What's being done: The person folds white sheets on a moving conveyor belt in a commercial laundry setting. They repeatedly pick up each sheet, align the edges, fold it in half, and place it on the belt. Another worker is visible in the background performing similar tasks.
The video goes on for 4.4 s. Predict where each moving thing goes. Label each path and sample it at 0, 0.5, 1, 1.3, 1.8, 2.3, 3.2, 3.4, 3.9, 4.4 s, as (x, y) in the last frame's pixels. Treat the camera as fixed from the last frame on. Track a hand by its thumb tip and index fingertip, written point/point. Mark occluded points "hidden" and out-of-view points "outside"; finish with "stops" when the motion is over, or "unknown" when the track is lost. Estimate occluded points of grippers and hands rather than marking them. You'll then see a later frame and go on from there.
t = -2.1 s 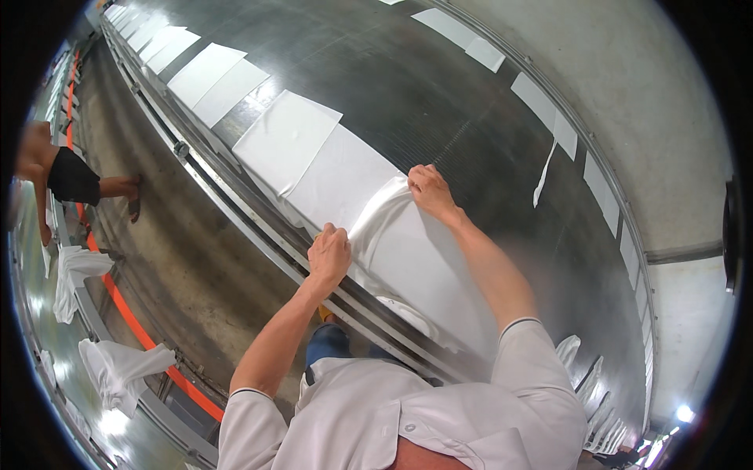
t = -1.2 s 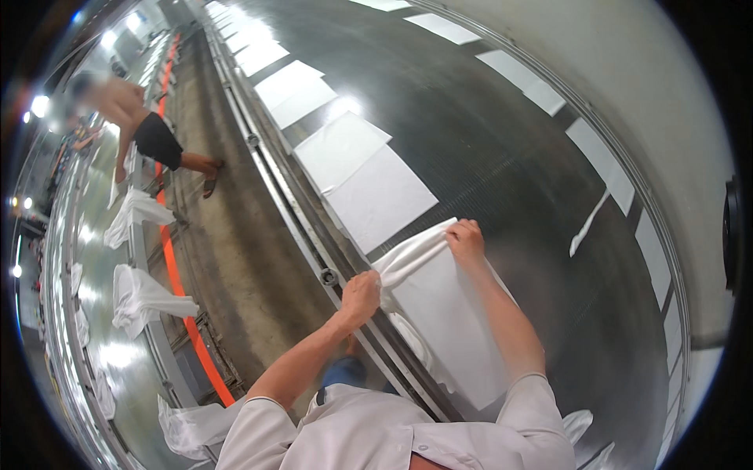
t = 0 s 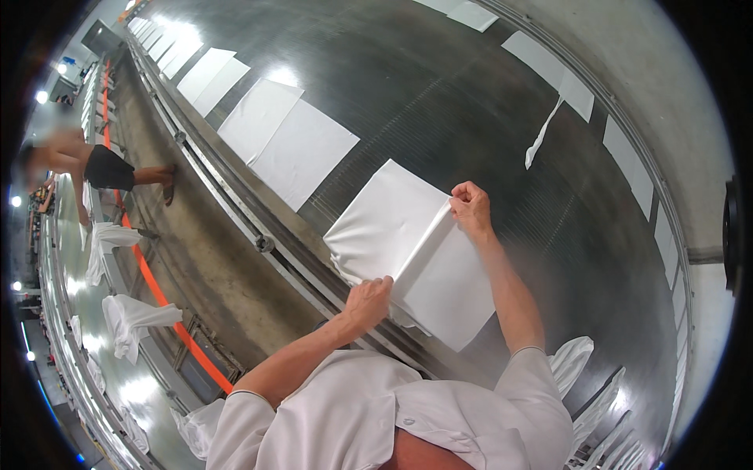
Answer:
white fabric sheet: (414, 251) (424, 252) (421, 255) (420, 256) (420, 255) (418, 256) (419, 258) (420, 260) (430, 266) (431, 266)
left hand: (383, 295)/(382, 289) (408, 302)/(411, 290) (402, 292)/(401, 280) (336, 250)/(324, 242) (326, 248)/(321, 240) (368, 293)/(363, 281) (351, 287)/(359, 282) (355, 286)/(362, 278) (430, 326)/(452, 314) (446, 343)/(468, 325)

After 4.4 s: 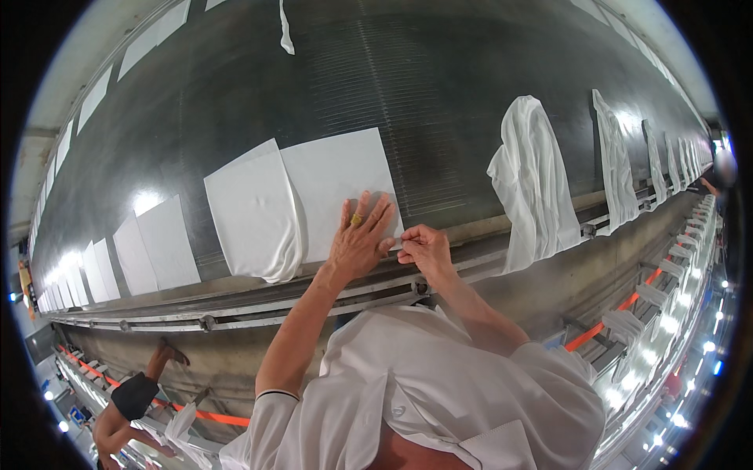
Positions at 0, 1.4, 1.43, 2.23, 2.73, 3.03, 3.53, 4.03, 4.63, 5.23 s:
white fabric sheet: (533, 186) (531, 188) (530, 188) (571, 260) (506, 190) (483, 199) (482, 192) (483, 197) (511, 198) (535, 192)
left hand: (391, 240)/(390, 206) (489, 182)/(489, 167) (490, 177)/(490, 164) (475, 271)/(472, 264) (391, 181)/(385, 180) (303, 250)/(273, 258) (310, 249)/(305, 261) (297, 219)/(271, 205) (409, 248)/(388, 258) (435, 232)/(413, 231)
right hand: (405, 241)/(402, 238) (538, 208)/(539, 200) (537, 207)/(537, 201) (662, 234)/(660, 224) (581, 141)/(577, 142) (577, 157)/(569, 160) (578, 157)/(573, 157) (580, 157)/(573, 156) (575, 188)/(573, 187) (577, 182)/(574, 182)

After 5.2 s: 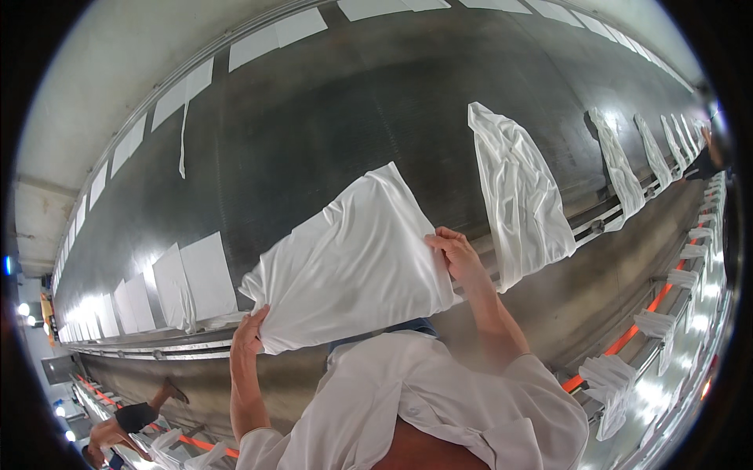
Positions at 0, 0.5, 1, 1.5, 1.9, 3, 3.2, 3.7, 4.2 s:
white fabric sheet: (353, 264) (352, 274) (320, 254) (330, 250) (328, 256) (329, 261) stops
left hand: (265, 307)/(265, 305) (241, 301)/(243, 296) (199, 238)/(208, 235) (223, 249)/(230, 248) (219, 261)/(225, 260) (220, 271)/(226, 269) stops
right hand: (428, 238)/(427, 238) (447, 244)/(446, 247) (435, 180)/(433, 185) (418, 219)/(417, 225) (413, 235)/(412, 243) (415, 248)/(414, 257) stops

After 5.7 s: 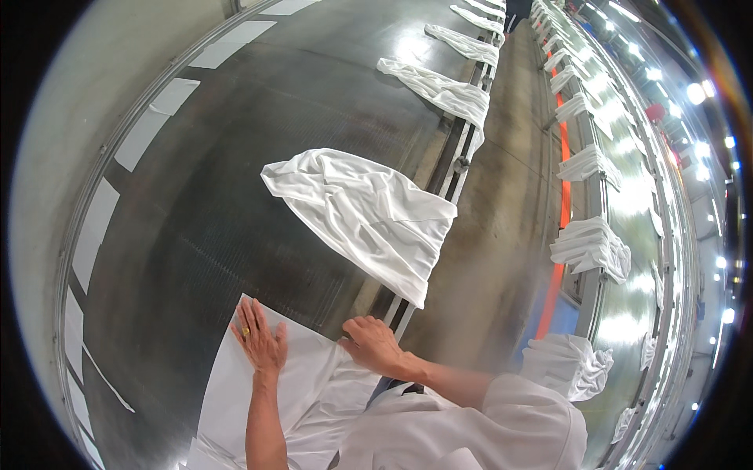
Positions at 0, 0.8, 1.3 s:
white fabric sheet: (288, 394) (278, 398) (285, 448)
left hand: (283, 322)/(253, 300) outside outside
right hand: (341, 342)/(347, 332) (387, 357)/(388, 353) (393, 365)/(387, 352)

